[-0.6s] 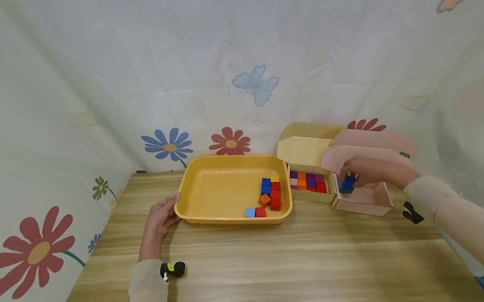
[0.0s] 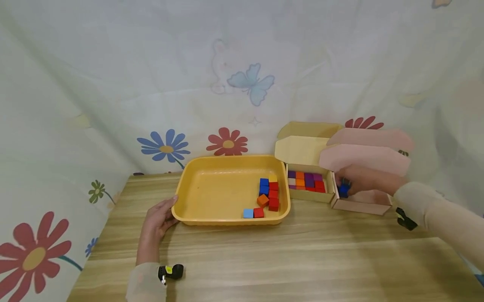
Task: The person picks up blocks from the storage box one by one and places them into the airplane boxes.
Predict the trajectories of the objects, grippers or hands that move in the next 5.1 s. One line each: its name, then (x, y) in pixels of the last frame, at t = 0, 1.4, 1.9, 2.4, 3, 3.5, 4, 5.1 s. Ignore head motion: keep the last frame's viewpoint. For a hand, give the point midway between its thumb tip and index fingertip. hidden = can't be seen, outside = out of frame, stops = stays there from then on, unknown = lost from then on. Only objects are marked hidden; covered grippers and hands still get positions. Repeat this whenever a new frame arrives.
dark blue cube: (264, 182) (264, 182) (264, 182) (264, 182) (264, 182) (264, 183) (264, 184) (295, 170)

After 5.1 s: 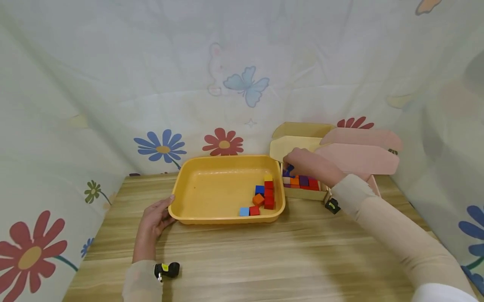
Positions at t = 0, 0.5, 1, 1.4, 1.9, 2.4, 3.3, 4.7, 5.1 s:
dark blue cube: (290, 169) (315, 172) (342, 176) (346, 183) (344, 184) (340, 188) (339, 189) hidden (343, 190)

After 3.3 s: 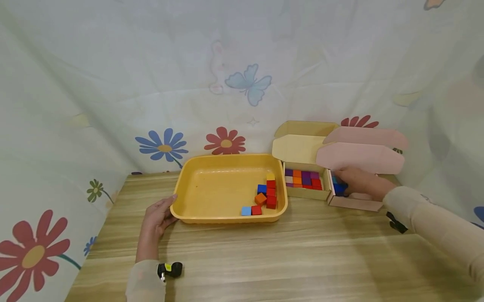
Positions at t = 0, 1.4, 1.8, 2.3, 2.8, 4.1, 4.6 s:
dark blue cube: (262, 189) (262, 189) (262, 189) (262, 189) (262, 190) (272, 174) (299, 169)
right hand: (331, 187) (292, 177) (261, 178) (252, 187) (254, 190) (265, 176) (291, 172)

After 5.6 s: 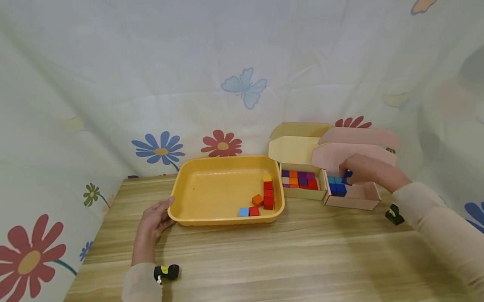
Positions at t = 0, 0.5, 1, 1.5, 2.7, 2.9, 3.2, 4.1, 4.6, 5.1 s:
dark blue cube: (347, 176) (354, 181) (352, 188) stops
right hand: (337, 180) (343, 184) (341, 187) (339, 189) (315, 167) (280, 185) (258, 196) (237, 216) stops

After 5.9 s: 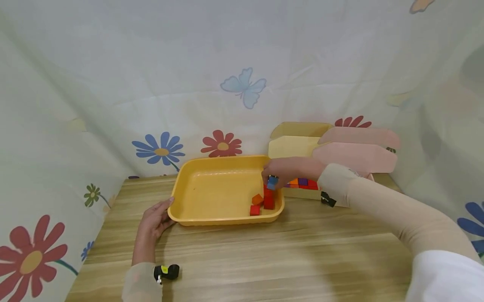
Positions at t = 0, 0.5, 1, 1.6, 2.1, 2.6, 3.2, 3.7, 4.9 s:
light blue cube: (271, 182) (305, 178) (325, 176) (348, 175) (348, 179) stops
right hand: (266, 185) (298, 181) unknown

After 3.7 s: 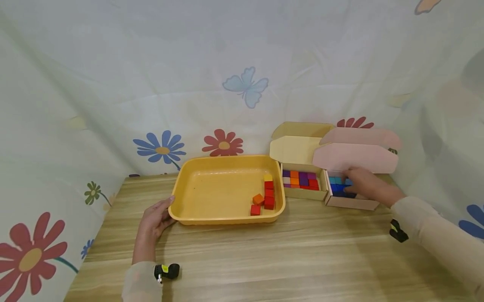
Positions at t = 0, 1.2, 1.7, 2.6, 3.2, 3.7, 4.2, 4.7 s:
red cube: (268, 185) (268, 185) (266, 188) (268, 177) (296, 175) (320, 178) (340, 184) (341, 185)
right hand: (335, 185) (259, 178) (259, 181) (260, 175) (288, 177) (311, 182) (329, 185) (331, 187)

